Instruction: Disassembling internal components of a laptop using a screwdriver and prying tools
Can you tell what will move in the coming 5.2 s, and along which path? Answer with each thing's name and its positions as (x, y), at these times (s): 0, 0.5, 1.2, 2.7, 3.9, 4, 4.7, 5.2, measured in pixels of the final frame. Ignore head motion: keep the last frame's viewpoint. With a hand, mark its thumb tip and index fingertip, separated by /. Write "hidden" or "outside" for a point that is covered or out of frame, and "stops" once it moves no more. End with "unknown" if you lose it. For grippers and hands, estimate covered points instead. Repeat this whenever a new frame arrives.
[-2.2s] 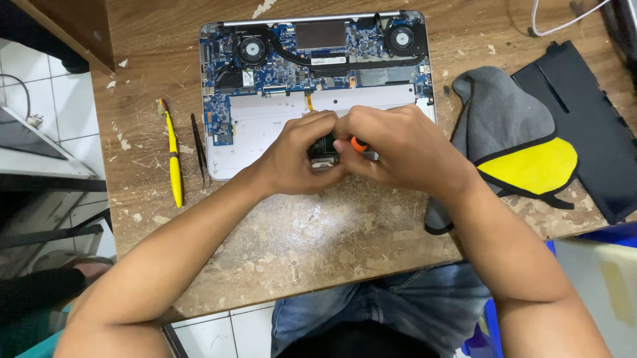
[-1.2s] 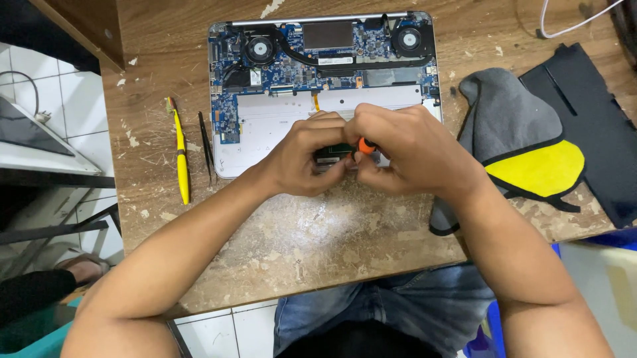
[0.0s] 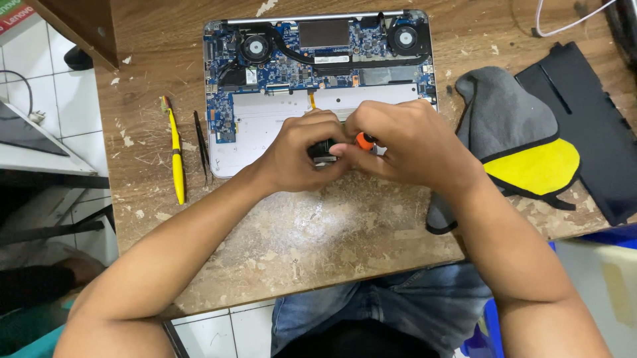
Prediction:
orange and black screwdriver: (364, 141) (362, 145) (358, 138) (359, 143) (363, 137) (363, 139) (359, 138) (360, 128)
right hand: (343, 145)/(355, 138) (346, 152)/(351, 141) (344, 140)/(342, 113) (340, 145)/(346, 138) (346, 138)/(347, 130) (346, 138)/(346, 131) (350, 141)/(342, 126) (350, 127)/(332, 113)

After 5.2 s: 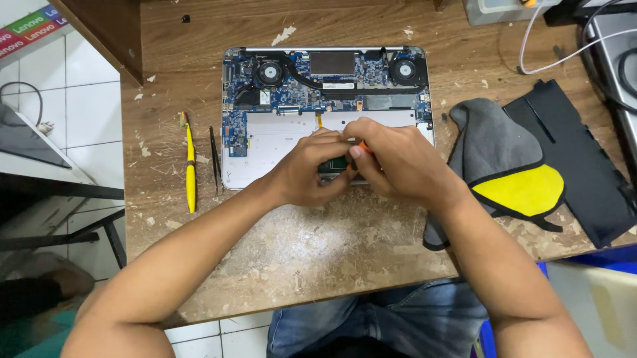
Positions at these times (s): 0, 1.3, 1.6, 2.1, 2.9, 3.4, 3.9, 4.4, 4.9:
left hand: (357, 173)/(354, 169) (355, 170)/(347, 164) (351, 171)/(350, 168) (355, 174)/(350, 157) (356, 175)/(350, 155) (358, 174)/(347, 153) (358, 175)/(352, 154) (357, 176)/(347, 155) (358, 175)/(346, 157)
right hand: (356, 145)/(340, 133) (353, 153)/(346, 150) (349, 151)/(344, 148) (356, 156)/(351, 154) (351, 157)/(343, 147) (347, 156)/(347, 150) (351, 157)/(351, 152) stops

